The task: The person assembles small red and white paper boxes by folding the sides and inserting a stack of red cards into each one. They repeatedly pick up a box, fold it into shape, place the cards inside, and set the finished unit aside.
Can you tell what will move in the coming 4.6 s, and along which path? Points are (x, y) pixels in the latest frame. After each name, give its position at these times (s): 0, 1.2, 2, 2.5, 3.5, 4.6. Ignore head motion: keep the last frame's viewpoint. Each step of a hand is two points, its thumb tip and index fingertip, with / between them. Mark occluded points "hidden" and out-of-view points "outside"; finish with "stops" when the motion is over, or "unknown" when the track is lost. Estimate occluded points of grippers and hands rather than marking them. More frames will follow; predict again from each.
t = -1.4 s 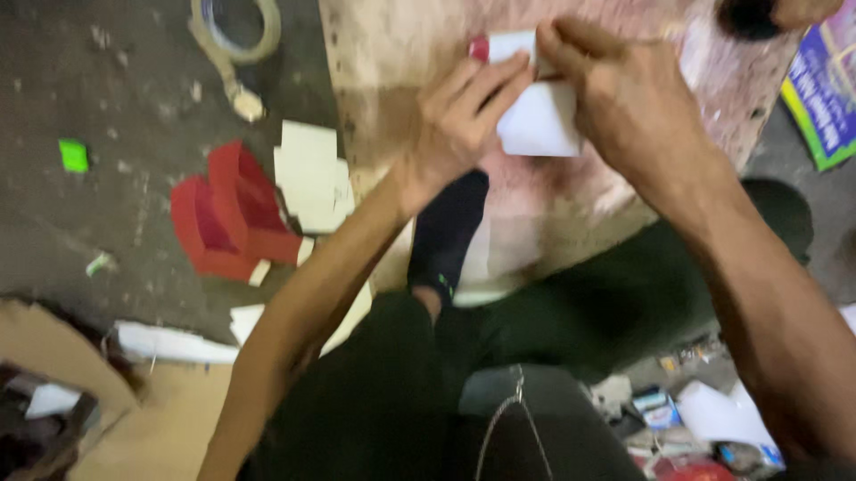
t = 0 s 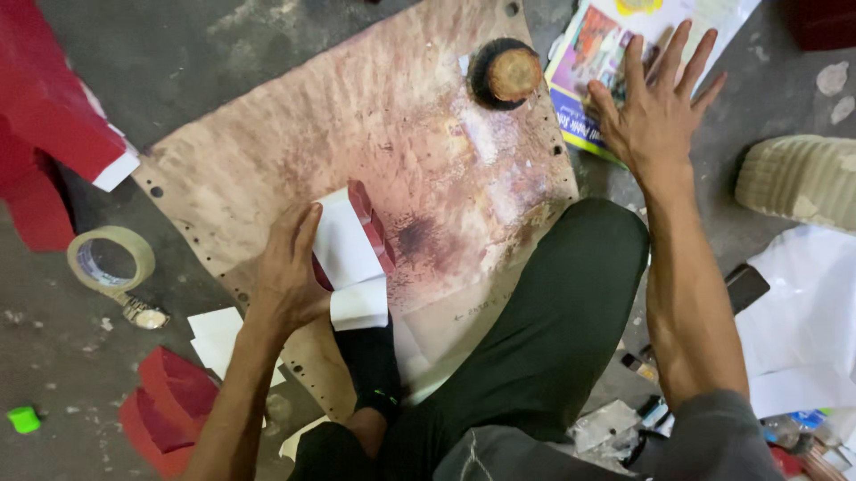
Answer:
red box wrapped in white paper: (352, 243) (348, 263) (339, 283) (314, 271) (336, 263) (336, 261)
left hand: (362, 279)/(317, 206) (361, 297)/(306, 233) (359, 301)/(294, 243) (347, 292)/(295, 216) (350, 293)/(306, 231) (330, 275)/(293, 220)
right hand: (594, 90)/(634, 43) (383, 293)/(340, 259) (301, 251)/(311, 190) (277, 284)/(307, 196) (263, 294)/(284, 211) (258, 247)/(256, 186)

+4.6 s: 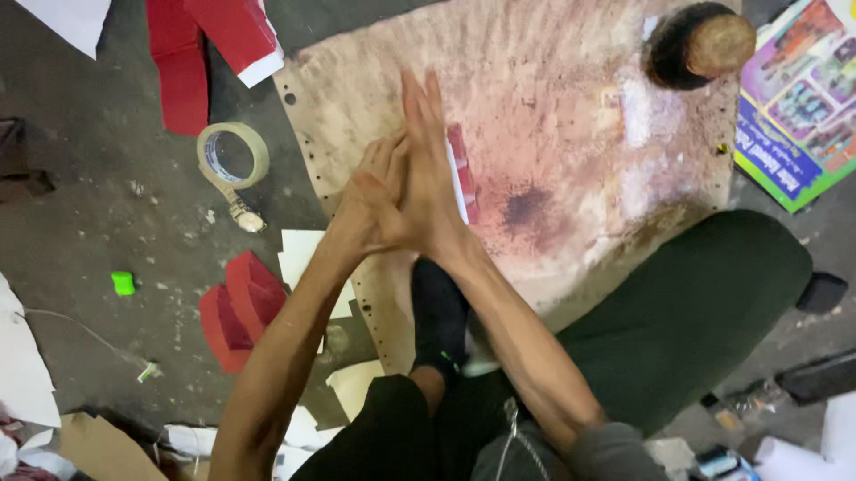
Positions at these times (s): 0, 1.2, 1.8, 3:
red box wrapped in white paper: (455, 176) (456, 177) (469, 153) outside
left hand: (433, 192)/(417, 117) (438, 182)/(404, 139) (433, 185)/(409, 161) outside
right hand: (385, 134)/(417, 57) (474, 196)/(510, 148) (488, 165)/(513, 131) outside

